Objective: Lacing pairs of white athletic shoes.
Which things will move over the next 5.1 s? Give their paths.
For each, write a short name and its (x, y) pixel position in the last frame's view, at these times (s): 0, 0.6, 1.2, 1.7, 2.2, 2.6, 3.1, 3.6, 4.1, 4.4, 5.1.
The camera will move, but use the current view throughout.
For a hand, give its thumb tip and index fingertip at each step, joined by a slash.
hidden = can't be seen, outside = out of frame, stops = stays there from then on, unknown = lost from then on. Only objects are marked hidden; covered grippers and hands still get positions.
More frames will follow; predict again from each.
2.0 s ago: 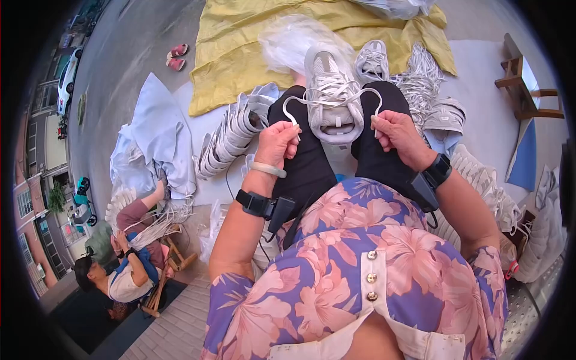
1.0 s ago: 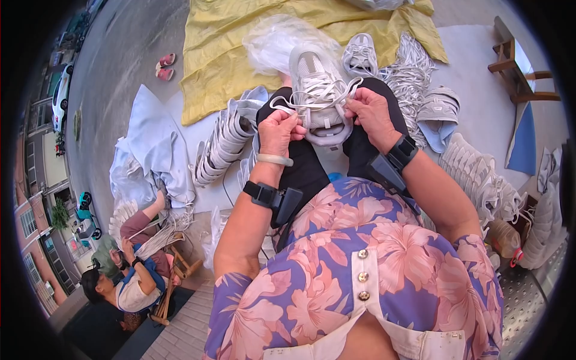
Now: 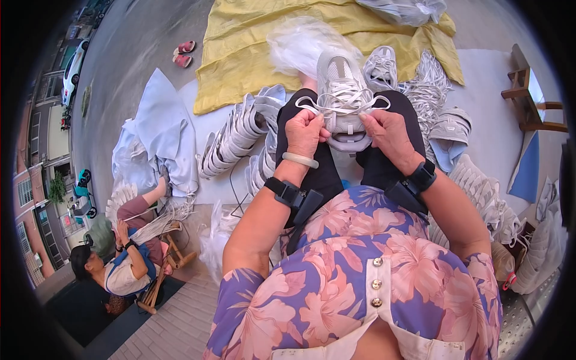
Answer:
white athletic shoe: (345, 101) (342, 90) (342, 91) (342, 100) (340, 92) (339, 90) (343, 103) (346, 103) (348, 100) (356, 100) (356, 102)
white shoelace: (345, 101) (345, 97) (345, 96) (343, 105) (344, 101) (341, 97) (344, 106) (348, 103) (357, 100) (364, 101) (377, 91)
left hand: (323, 115)/(323, 121) (325, 113)/(325, 119) (326, 113)/(325, 116) (318, 108)/(318, 109) (349, 122)/(349, 120) (350, 117)/(355, 115) (318, 147)/(319, 152) (260, 147)/(263, 147) (262, 159)/(265, 161) (276, 151)/(279, 151) (298, 115)/(299, 112)
right hand: (362, 118)/(368, 128) (337, 125)/(334, 126) (334, 123)/(332, 123) (380, 157)/(381, 159) (367, 124)/(369, 115) (360, 123)/(361, 114) (368, 122)/(373, 106) (374, 114)/(373, 116) (385, 112)/(383, 108) (380, 130)/(384, 124) (398, 113)/(393, 113)

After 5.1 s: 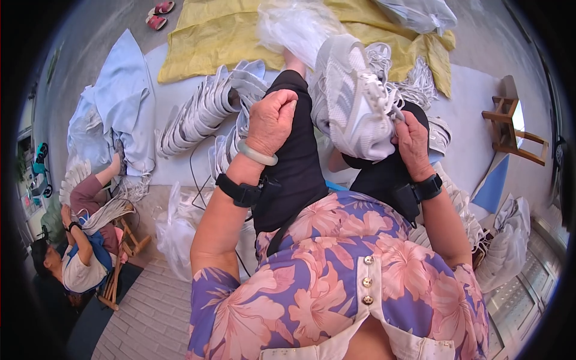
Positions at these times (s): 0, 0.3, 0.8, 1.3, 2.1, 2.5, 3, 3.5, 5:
white athletic shoe: (355, 99) (338, 89) (341, 96) (347, 93) (338, 90) (342, 84) (339, 92) hidden hidden
white athletic shoe: hidden hidden hidden hidden (446, 108) (450, 110) (263, 38) (330, 86) (327, 114)
white shoelace: (380, 93) (340, 87) (343, 90) (352, 91) hidden hidden (344, 81) hidden hidden
left hand: (292, 103)/(294, 99) (298, 111)/(300, 106) (329, 130)/(314, 114) (325, 126)/(319, 110) (330, 128)/(328, 117) (337, 104)/(328, 91) (267, 53)/(256, 35) (331, 139)/(329, 100) (316, 167)/(313, 138)
right hand: (397, 121)/(392, 119) (419, 127)/(412, 127) (369, 127)/(375, 115) (367, 115)/(369, 107) (450, 137)/(430, 118) (442, 145)/(428, 122) (368, 108)/(370, 107) (351, 95)/(353, 90) (331, 118)/(331, 102)

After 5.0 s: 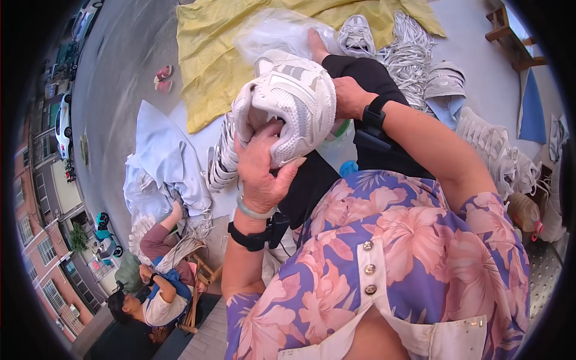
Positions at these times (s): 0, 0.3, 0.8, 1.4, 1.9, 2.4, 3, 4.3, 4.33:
white athletic shoe: (286, 110) (305, 115) (312, 95) (312, 97) (313, 98) (313, 99) (313, 102) (323, 95) (322, 95)
left hand: (299, 155)/(284, 133) (314, 170)/(305, 152) (329, 149)/(327, 132) (337, 149)/(340, 130) (315, 127)/(305, 126) (314, 134)/(307, 131) (317, 133)/(309, 118) (333, 133)/(323, 107) (330, 132)/(320, 107)
right hand: (324, 108)/(319, 95) (336, 105)/(327, 84) (326, 85)/(325, 81) (337, 118)/(332, 94) (334, 109)/(330, 92) (333, 126)/(331, 97) (346, 135)/(340, 102) (406, 101)/(404, 100) (405, 100)/(403, 99)

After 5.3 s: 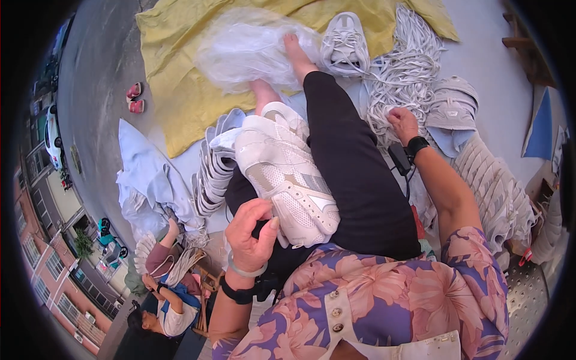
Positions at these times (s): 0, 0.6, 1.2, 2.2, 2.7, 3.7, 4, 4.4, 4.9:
white athletic shoe: (286, 182) (286, 182) (286, 182) (286, 182) (286, 182) (290, 184) (292, 181) (297, 178) (297, 183)
white shoelace: hidden (414, 341) (384, 284) (324, 206) (298, 218) (291, 178) (293, 175) stops
left hand: (277, 218)/(270, 205) (348, 283)/(360, 270) (337, 302)/(344, 293) (288, 230)/(289, 227) (301, 223)/(302, 216) (292, 184)/(278, 180) (294, 183)/(279, 178) (297, 183)/(282, 177) (292, 179)/(282, 174)
right hand: (389, 115)/(393, 116) (425, 354)/(428, 343) (451, 272)/(454, 266) (371, 175)/(376, 173) (300, 226)/(295, 210) (307, 176)/(309, 172) (307, 173)/(315, 170) (313, 167)/(321, 160) (306, 173)/(306, 167)

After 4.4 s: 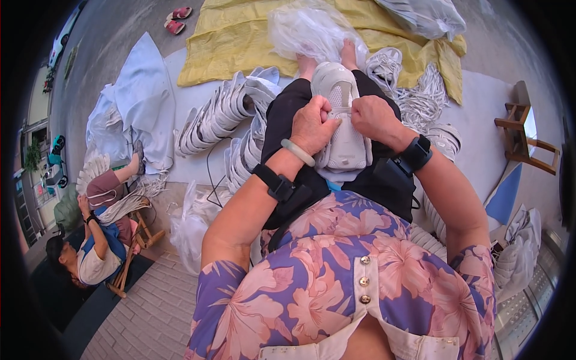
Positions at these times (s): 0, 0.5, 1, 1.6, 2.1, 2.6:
white shoelace: (341, 112) (340, 112) (344, 110) (342, 113) (345, 113) (329, 115)
left hand: (337, 122)/(327, 111) (333, 118)/(327, 110) (336, 120)/(338, 110) (338, 119)/(340, 113) (318, 115)/(312, 114) (241, 134)/(237, 127)
right hand: (355, 114)/(359, 115) (351, 114)/(353, 110) (354, 110)/(351, 100) (349, 112)/(348, 112) (370, 117)/(365, 106) (379, 124)/(381, 119)

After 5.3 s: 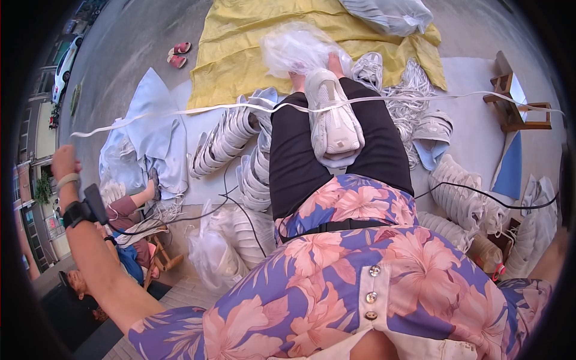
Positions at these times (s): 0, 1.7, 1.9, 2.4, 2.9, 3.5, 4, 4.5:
white shoelace: (324, 108) (335, 103) (334, 104) (330, 105) (319, 111) (322, 103) stops
left hand: (92, 129)/(95, 135) (327, 123)/(336, 110) (327, 123)/(337, 110) (328, 123)/(336, 108) (252, 115)/(260, 116) (314, 106)/(315, 110) (314, 106)/(313, 110) (315, 104)/(311, 105)
right hand: (514, 143)/(516, 154) (347, 100)/(348, 102) (348, 104)/(348, 100) (340, 108)/(343, 105) (341, 117)/(344, 114) (337, 128)/(333, 111) stops

